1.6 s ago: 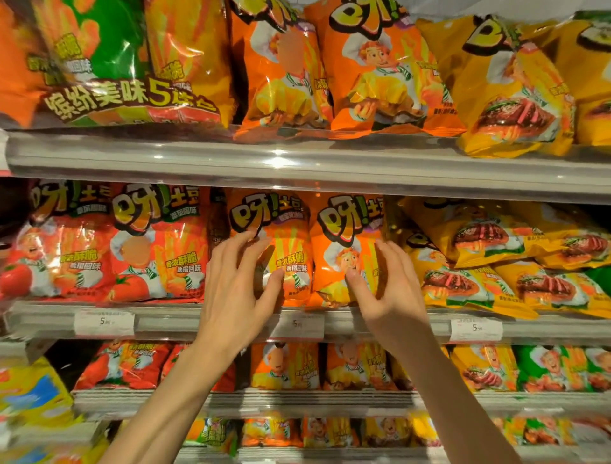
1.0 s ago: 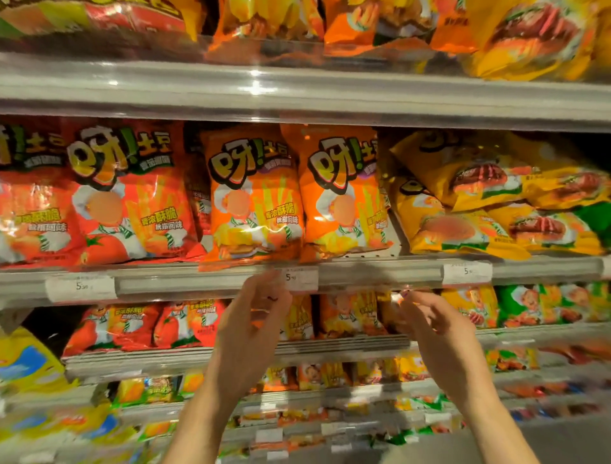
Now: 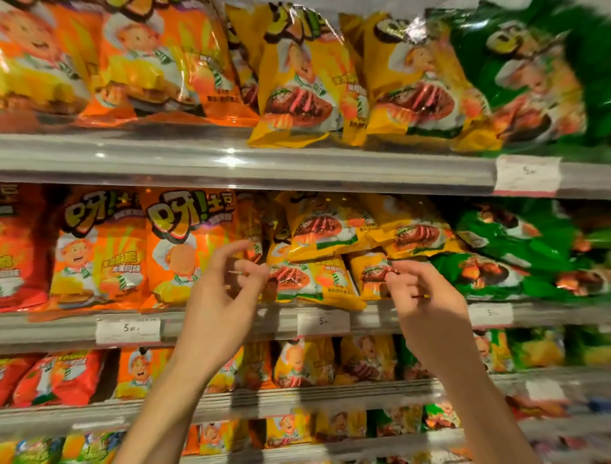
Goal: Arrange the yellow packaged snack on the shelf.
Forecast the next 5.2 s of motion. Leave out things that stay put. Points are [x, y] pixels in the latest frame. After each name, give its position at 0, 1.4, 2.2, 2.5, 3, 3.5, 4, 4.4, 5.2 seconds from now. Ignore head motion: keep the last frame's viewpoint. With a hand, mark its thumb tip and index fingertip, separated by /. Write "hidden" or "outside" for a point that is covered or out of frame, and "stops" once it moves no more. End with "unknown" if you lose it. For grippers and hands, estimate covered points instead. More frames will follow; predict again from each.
yellow snack bag: [323, 225] [296, 268] [231, 270] [209, 272] [178, 281] [177, 278] [188, 277] [189, 275] [283, 251]
yellow snack bag: [310, 280] [310, 280] [310, 280] [303, 271] [304, 264] [284, 242] [294, 240] [285, 234] hidden
left hand: [263, 263]/[254, 244] [285, 224]/[263, 227] [216, 227]/[190, 209] [189, 226]/[166, 205] [154, 236]/[135, 209] [151, 238]/[131, 210] [165, 242]/[143, 213] [168, 243]/[148, 210] [209, 245]/[195, 221]
right hand: [391, 278]/[389, 270] [321, 251]/[333, 225] [356, 238]/[361, 230] [291, 239]/[331, 228] [300, 238]/[331, 227] [289, 221]/[313, 212] [302, 228]/[328, 217] [288, 226]/[318, 210] [293, 214]/[317, 207]

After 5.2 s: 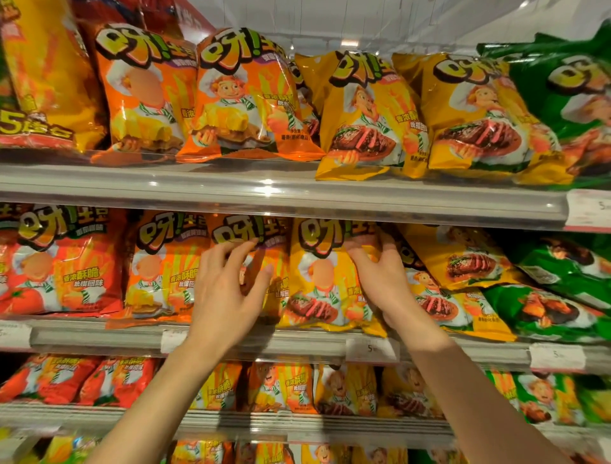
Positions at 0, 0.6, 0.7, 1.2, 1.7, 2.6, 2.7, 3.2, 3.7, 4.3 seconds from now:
yellow snack bag: [332, 275] [343, 269] stops
yellow snack bag: [460, 256] [460, 256] [460, 256] [460, 256] [460, 256] [467, 257] [469, 257] [461, 296] [438, 298] hidden
yellow snack bag: [449, 304] [449, 304] [449, 304] [449, 304] [449, 304] [449, 304] [449, 304] hidden hidden [412, 284]
left hand: [271, 267]/[255, 243] [272, 291]/[259, 256] [272, 292]/[259, 255] [260, 299]/[258, 281] [338, 337]/[336, 324] [489, 257]/[435, 253] [489, 258]/[433, 249] [451, 314]/[420, 255] [440, 289]/[381, 234] unknown
right hand: [346, 240]/[367, 233] [320, 279]/[348, 253] [319, 281]/[347, 254] [368, 316]/[366, 306] [461, 322]/[452, 334] [524, 283]/[539, 246] [527, 278]/[542, 247] [492, 267]/[492, 254] [478, 270]/[469, 253] [398, 280]/[432, 256]

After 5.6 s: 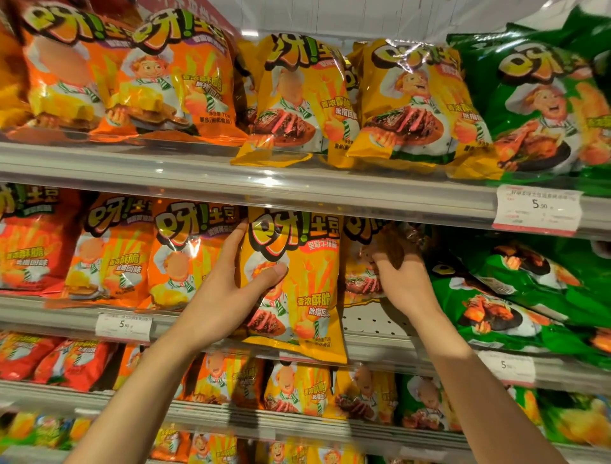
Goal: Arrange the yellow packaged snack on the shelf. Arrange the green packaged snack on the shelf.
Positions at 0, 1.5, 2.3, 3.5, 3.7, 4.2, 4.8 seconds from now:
green snack bag: [535, 276] [535, 276] [535, 276] [535, 276] [535, 276] [529, 274] [520, 294]
right hand: [375, 248]/[388, 250] [350, 282]/[395, 246] [391, 352]/[399, 331] [583, 407]/[576, 395] outside/[606, 369] [586, 276]/[562, 261] [579, 295]/[548, 266]

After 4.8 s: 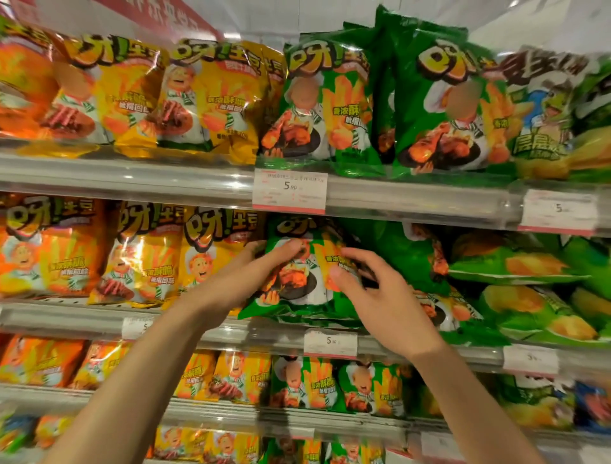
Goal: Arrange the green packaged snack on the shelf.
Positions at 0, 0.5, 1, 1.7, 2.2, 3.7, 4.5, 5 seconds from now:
green snack bag: [304, 271] [310, 274] [310, 272] [310, 274] [304, 288] [213, 283] [233, 287] [304, 269]
green snack bag: [412, 254] [398, 248] [387, 255] [411, 252] stops
left hand: [301, 241]/[282, 240] [297, 258]/[275, 241] [297, 255]/[276, 242] [299, 257]/[278, 230] [288, 273]/[275, 233] [187, 266]/[178, 232] [210, 273]/[197, 233] [233, 267]/[228, 241]
right hand: [335, 268]/[337, 245] [392, 271]/[415, 229] [372, 278]/[403, 228] [393, 256]/[435, 227] [340, 255]/[360, 243] [300, 263]/[340, 263] [315, 253]/[338, 241] [315, 247]/[334, 239]

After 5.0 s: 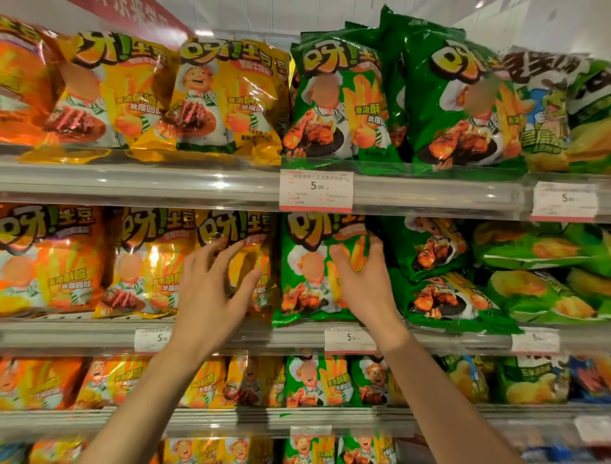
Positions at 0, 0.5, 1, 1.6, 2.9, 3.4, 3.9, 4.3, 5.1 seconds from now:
green snack bag: [323, 268] [327, 269] [326, 267] [340, 263] stops
green snack bag: [430, 246] [430, 246] [430, 246] [430, 246] [445, 245] [445, 271] [427, 290] [369, 292] [351, 287]
green snack bag: [451, 301] [451, 301] [451, 301] [451, 301] [451, 301] [451, 301] [433, 297] [420, 293] [409, 265]
left hand: [258, 270]/[245, 244] [258, 292]/[242, 257] [255, 293]/[243, 262] [300, 342]/[298, 320] [446, 247]/[407, 217] [448, 271]/[403, 238] [427, 266]/[379, 224] [364, 281]/[323, 228] [339, 275]/[301, 229]
right hand: [334, 246]/[350, 237] [302, 294]/[345, 247] [313, 292]/[348, 248] [420, 362]/[412, 353] [497, 262]/[494, 243] [473, 245]/[480, 228] [482, 253]/[461, 239] [419, 256]/[431, 251] [386, 256]/[431, 224]

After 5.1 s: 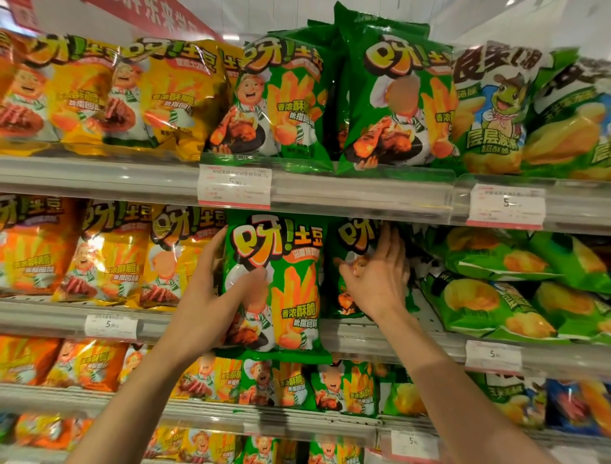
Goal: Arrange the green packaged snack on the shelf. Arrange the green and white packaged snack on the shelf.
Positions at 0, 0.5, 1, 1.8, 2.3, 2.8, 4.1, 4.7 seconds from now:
green snack bag: [275, 285] [276, 286] [303, 283] [363, 272] [366, 271] [364, 269] [399, 269] [399, 269]
green snack bag: [363, 268] [359, 258] [366, 248] hidden hidden hidden hidden hidden
left hand: [258, 272]/[230, 225] [256, 277]/[231, 226] [293, 275]/[260, 225] [294, 276]/[268, 238] [298, 275]/[274, 236] [289, 281]/[272, 251] [417, 358]/[409, 340] [472, 266]/[441, 246]
right hand: [339, 258]/[390, 227] [338, 255]/[387, 232] [359, 250]/[369, 244] [342, 279]/[399, 240] [345, 280]/[400, 243] [352, 283]/[406, 251] [536, 374]/[527, 367] [577, 298]/[567, 293]

